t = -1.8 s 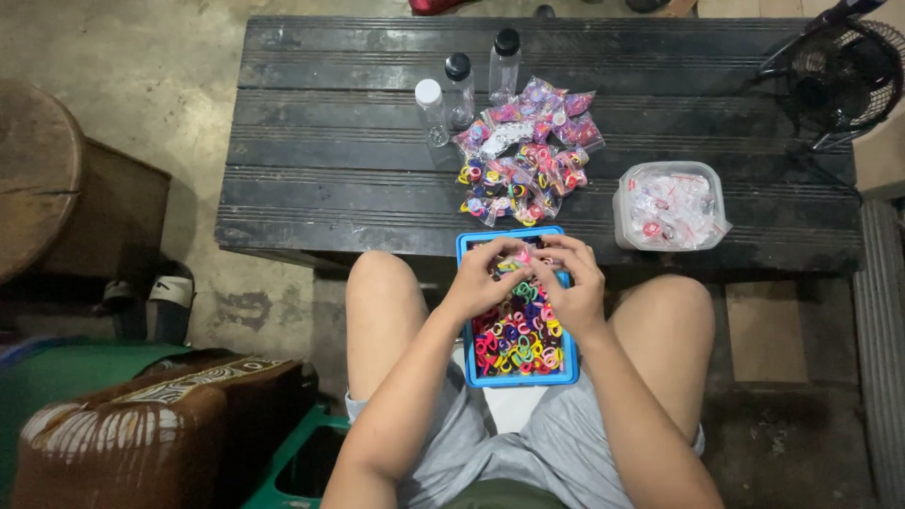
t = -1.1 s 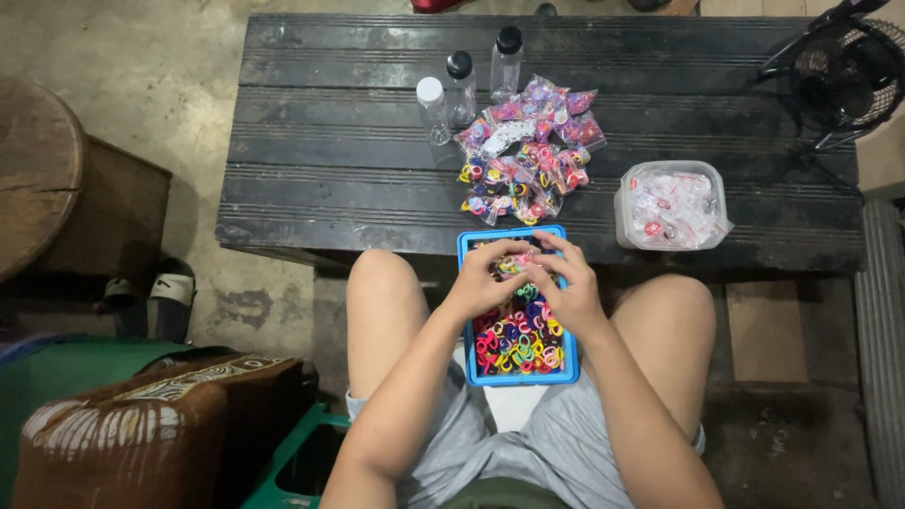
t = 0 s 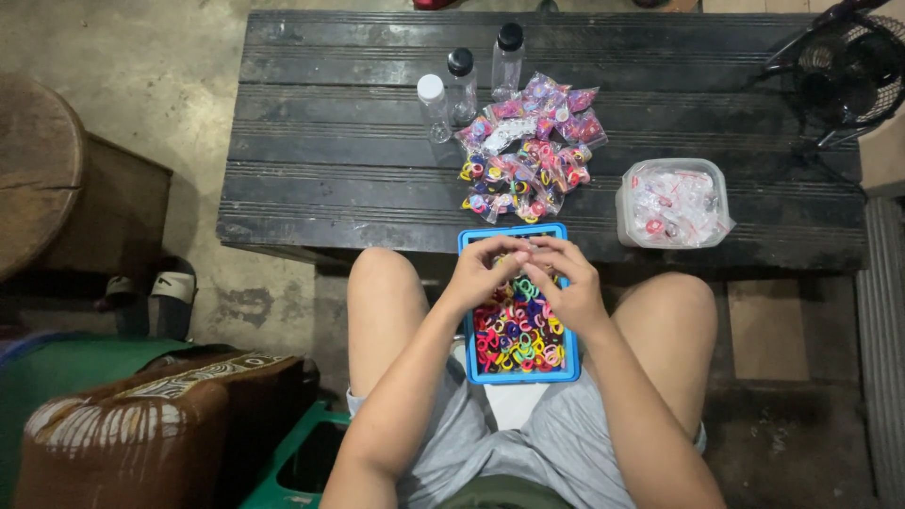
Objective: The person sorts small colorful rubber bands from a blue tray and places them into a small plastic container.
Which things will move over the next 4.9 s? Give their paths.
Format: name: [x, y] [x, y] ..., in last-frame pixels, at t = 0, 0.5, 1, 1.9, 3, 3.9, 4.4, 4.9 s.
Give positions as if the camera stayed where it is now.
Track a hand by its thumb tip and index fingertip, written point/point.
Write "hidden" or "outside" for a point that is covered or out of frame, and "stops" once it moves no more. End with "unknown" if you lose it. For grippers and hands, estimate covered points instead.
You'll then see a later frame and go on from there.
right hand: [524, 266]/[525, 258] [535, 262]/[533, 258] [533, 265]/[533, 262] [536, 265]/[545, 246] [529, 272]/[531, 245] stops

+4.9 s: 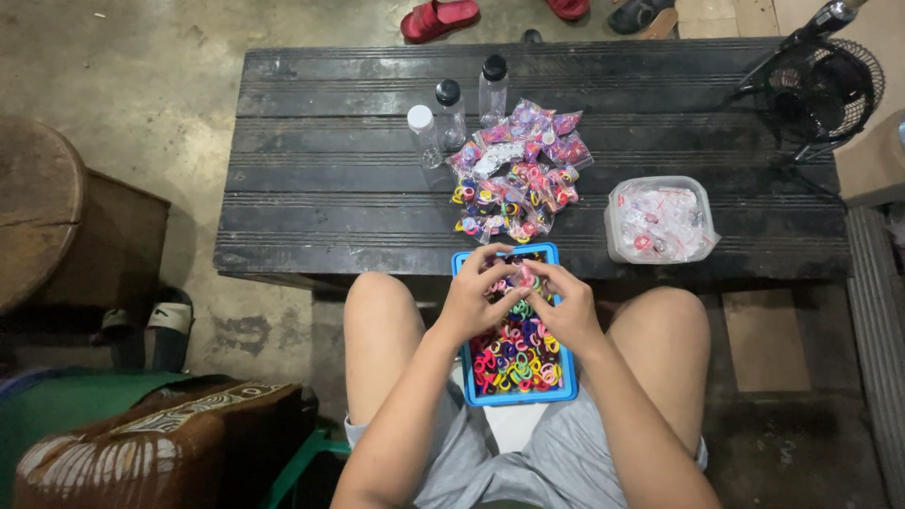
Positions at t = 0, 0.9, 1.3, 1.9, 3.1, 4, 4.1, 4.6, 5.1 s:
small clear bag of colorful rubber bands: [519, 277] [524, 277] [521, 275] [515, 273] [515, 277] [527, 265] [512, 264] [489, 184] [489, 175]
left hand: [527, 287]/[517, 276] [529, 282]/[529, 283] [528, 281]/[523, 278] [522, 279]/[517, 262] [520, 276]/[512, 249] [489, 227]/[482, 232] [483, 206]/[481, 201] [489, 187]/[486, 166] [483, 185]/[481, 171]
right hand: [521, 289]/[523, 261] [526, 286]/[525, 265] [525, 282]/[525, 259] [523, 287]/[528, 263] [528, 276]/[529, 270] [542, 266]/[543, 250] [530, 266]/[527, 250] [498, 195]/[500, 187] [508, 187]/[507, 176]

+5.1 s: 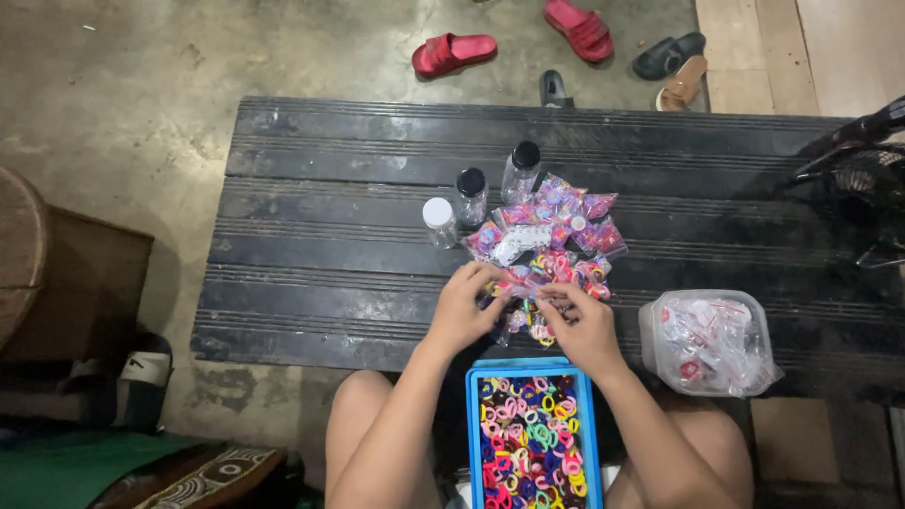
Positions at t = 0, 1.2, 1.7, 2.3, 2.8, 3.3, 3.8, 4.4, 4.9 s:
small clear bag of colorful rubber bands: [518, 287] [548, 314] hidden hidden hidden hidden hidden hidden hidden
small clear plastic bag: hidden hidden hidden hidden [713, 341] [741, 369] [769, 370] [641, 427] [548, 401]
left hand: [509, 296]/[508, 282] [530, 308]/[529, 306] [614, 340]/[616, 338] [645, 303]/[653, 283] [682, 313]/[705, 300] [730, 345]/[734, 338] [781, 358]/[771, 350] [642, 438]/[636, 432] [555, 420]/[550, 385]
right hand: [539, 304]/[539, 291] [572, 325]/[571, 315] [708, 332]/[712, 328] [695, 325]/[709, 314] [701, 344]/[710, 327] [735, 378]/[750, 362] [760, 372]/[762, 374] [649, 450]/[646, 416] [563, 389]/[563, 377]

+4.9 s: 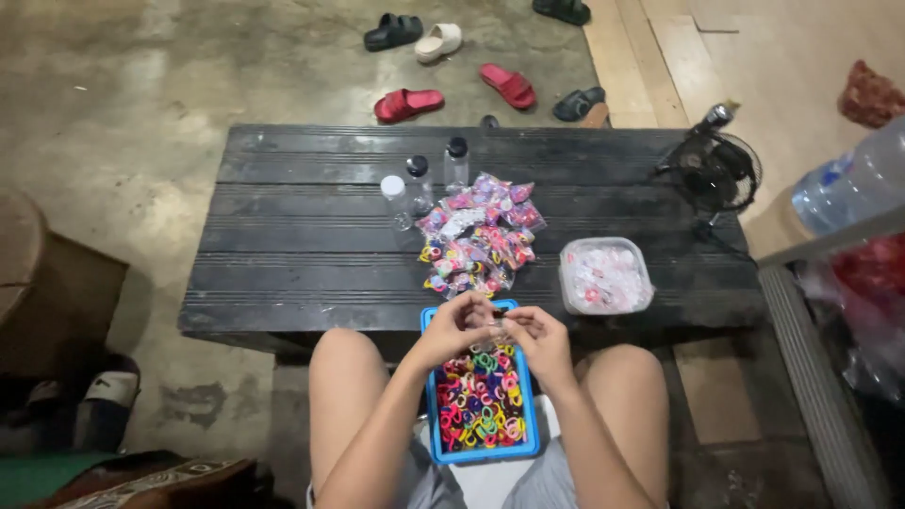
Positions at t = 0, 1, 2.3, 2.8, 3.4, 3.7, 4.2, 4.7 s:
small clear plastic bag: [495, 327] [498, 295] [502, 308] [505, 307] [518, 305] [514, 306] [498, 307] [510, 304]
left hand: [497, 334]/[494, 307] [484, 292]/[479, 275] [496, 300]/[492, 276] [493, 293]/[489, 275] [500, 300]/[500, 290] [500, 301]/[499, 296] [505, 313]/[500, 307] [507, 317]/[503, 313]
right hand: [509, 321]/[509, 313] [505, 310]/[516, 292] [512, 319]/[513, 299] [515, 315]/[522, 303] [538, 303]/[540, 302] [524, 310]/[541, 306] [497, 318]/[498, 317] [518, 308]/[514, 309]

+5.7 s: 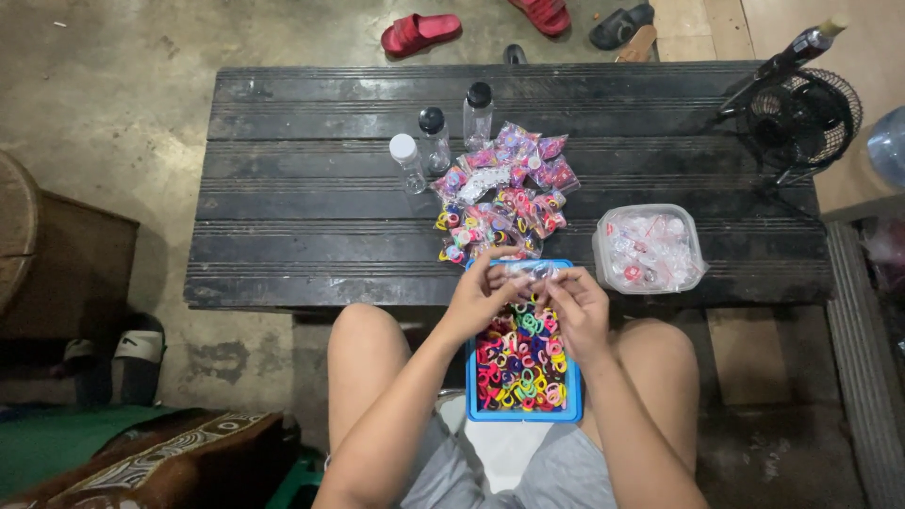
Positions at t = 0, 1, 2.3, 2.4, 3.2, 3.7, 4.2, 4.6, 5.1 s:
small clear plastic bag: [527, 273] [524, 276] [517, 292] [517, 293] [506, 277] [507, 281] [506, 282] [510, 283] [517, 292]
small bunch of rubber bands: hidden hidden hidden hidden hidden [529, 321] [535, 316] [542, 295] [546, 284]
left hand: [522, 280]/[517, 248] [511, 276]/[519, 264] [535, 307]/[535, 273] [534, 308]/[536, 275] [526, 285]/[522, 256] [530, 289]/[528, 259] [527, 288]/[526, 259] [530, 292]/[528, 261] [535, 305]/[537, 272]
right hand: [551, 282]/[556, 283] [543, 281]/[542, 278] [532, 287]/[533, 308] [534, 284]/[534, 309] [538, 287]/[538, 283] [519, 323]/[521, 315] [524, 321]/[525, 318] [540, 301]/[546, 287] [557, 281]/[562, 282]

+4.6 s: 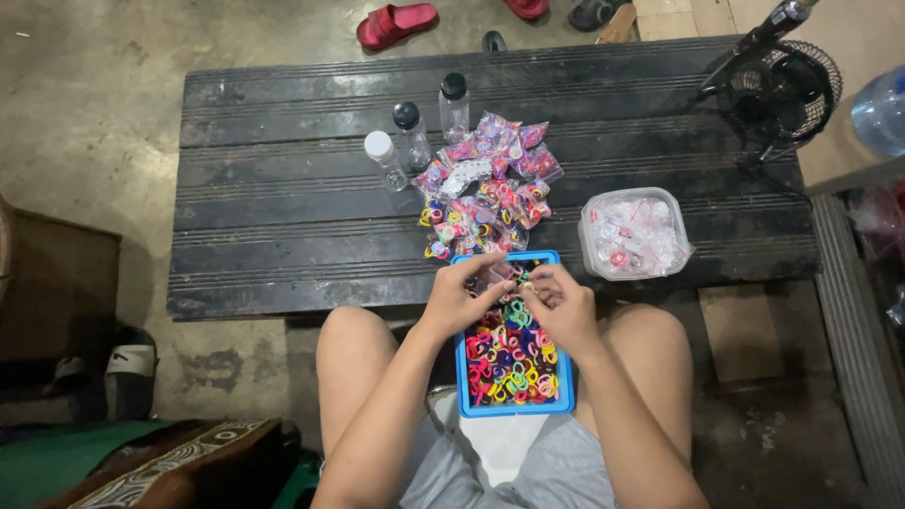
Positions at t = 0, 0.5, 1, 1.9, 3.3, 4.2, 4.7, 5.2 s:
small clear plastic bag: [493, 277] [501, 286] [497, 286] [487, 272] [502, 287] [496, 284] [488, 278] [493, 311]
left hand: [514, 286]/[510, 254] [520, 298]/[520, 264] [521, 296]/[520, 264] [507, 271]/[502, 250] [522, 300]/[519, 273] [520, 294]/[518, 263] [510, 288]/[504, 257] [514, 320]/[510, 292]
right hand: [526, 293]/[531, 278] [541, 273]/[546, 273] [518, 276]/[520, 273] [488, 328]/[490, 315] [518, 275]/[528, 270] [512, 281]/[515, 281] [525, 283]/[534, 271] [504, 360]/[505, 346]

